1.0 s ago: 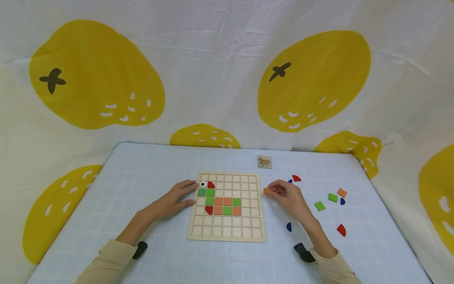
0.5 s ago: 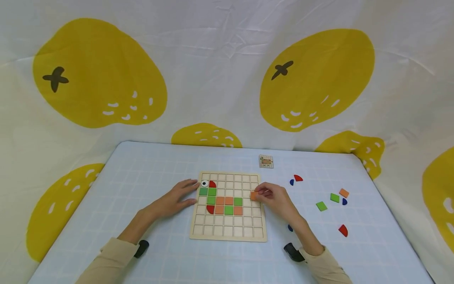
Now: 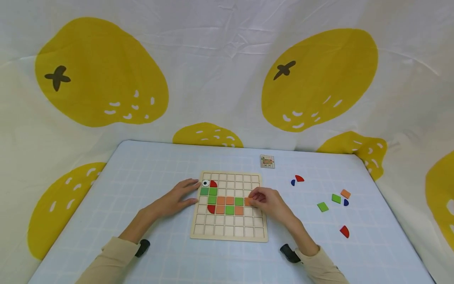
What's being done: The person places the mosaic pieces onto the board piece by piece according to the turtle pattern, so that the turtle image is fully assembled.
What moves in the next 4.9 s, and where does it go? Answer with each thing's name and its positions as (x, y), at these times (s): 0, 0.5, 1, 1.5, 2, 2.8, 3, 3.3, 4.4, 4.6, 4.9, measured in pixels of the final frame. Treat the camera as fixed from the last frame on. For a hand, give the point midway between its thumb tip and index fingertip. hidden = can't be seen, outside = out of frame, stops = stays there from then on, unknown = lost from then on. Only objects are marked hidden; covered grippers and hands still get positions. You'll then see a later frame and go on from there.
green square tile: (323, 207) (323, 207) (323, 207) (323, 207) (323, 207) (323, 206) (321, 205) (316, 205) (280, 199) (274, 199) (263, 201)
right hand: (249, 202) (249, 202) (266, 198) (287, 196) (309, 199) (321, 209) (320, 208) (316, 205) (281, 199) (274, 199) (264, 201)

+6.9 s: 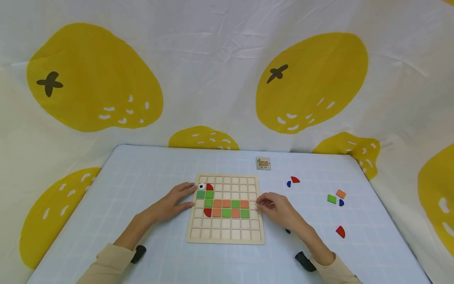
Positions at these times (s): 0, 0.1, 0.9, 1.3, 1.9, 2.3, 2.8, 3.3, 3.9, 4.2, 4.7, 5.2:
green square tile: (332, 199) (332, 199) (332, 199) (332, 199) (332, 199) (332, 198) (331, 199) (327, 199) (309, 193) (300, 191) (283, 189) (265, 188)
right hand: (257, 207) (259, 206) (292, 197) (307, 193) (324, 196) (329, 200) (328, 200) (322, 201) (307, 195) (300, 191) (283, 188) (265, 188)

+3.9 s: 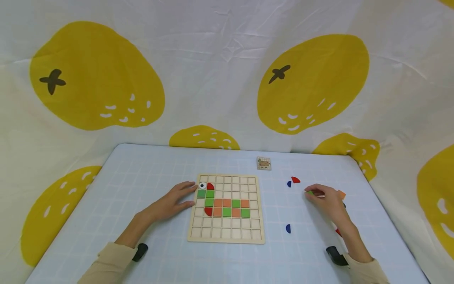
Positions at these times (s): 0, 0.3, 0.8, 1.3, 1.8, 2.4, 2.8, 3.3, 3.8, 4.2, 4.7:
green square tile: (310, 193) (300, 191) (284, 189) (266, 188) (250, 187) (233, 189) (227, 193) stops
right hand: (307, 195) (300, 191) (284, 188) (265, 188) (249, 188) (232, 190) (227, 194) (227, 194) (239, 190) (253, 190) (273, 187)

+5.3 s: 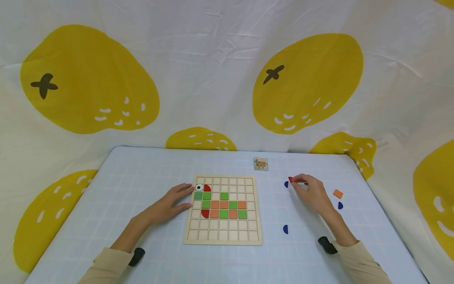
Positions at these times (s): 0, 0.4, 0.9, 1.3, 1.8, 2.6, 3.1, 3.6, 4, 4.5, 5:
orange square tile: (338, 194) hidden hidden hidden (337, 194) (331, 193) (316, 189) (301, 185) (287, 183) (271, 182) (256, 182)
right hand: (294, 184) (310, 181) (327, 183) (335, 191) (336, 194) (330, 194) (316, 189) (301, 185) (288, 183) (272, 183) (257, 183)

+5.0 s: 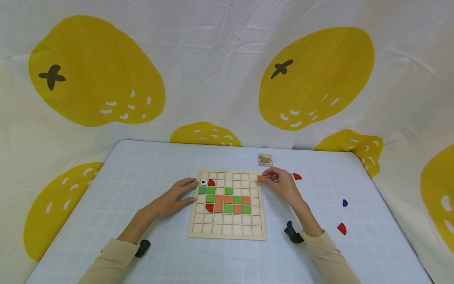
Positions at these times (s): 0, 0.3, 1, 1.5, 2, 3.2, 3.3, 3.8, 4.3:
orange square tile: (261, 178) (253, 181) (238, 190) stops
right hand: (261, 180) (253, 182) (238, 190) (237, 192) (244, 188) (291, 176) (294, 176) stops

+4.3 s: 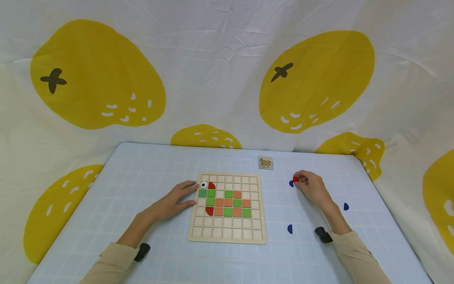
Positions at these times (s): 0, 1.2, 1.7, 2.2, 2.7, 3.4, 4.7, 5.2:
red quarter-circle tile: (296, 179) (282, 176) (267, 174) (250, 175) (233, 182) (220, 193) stops
right hand: (295, 181) (282, 178) (266, 176) (248, 177) (232, 182) (218, 191) (235, 190) (255, 191)

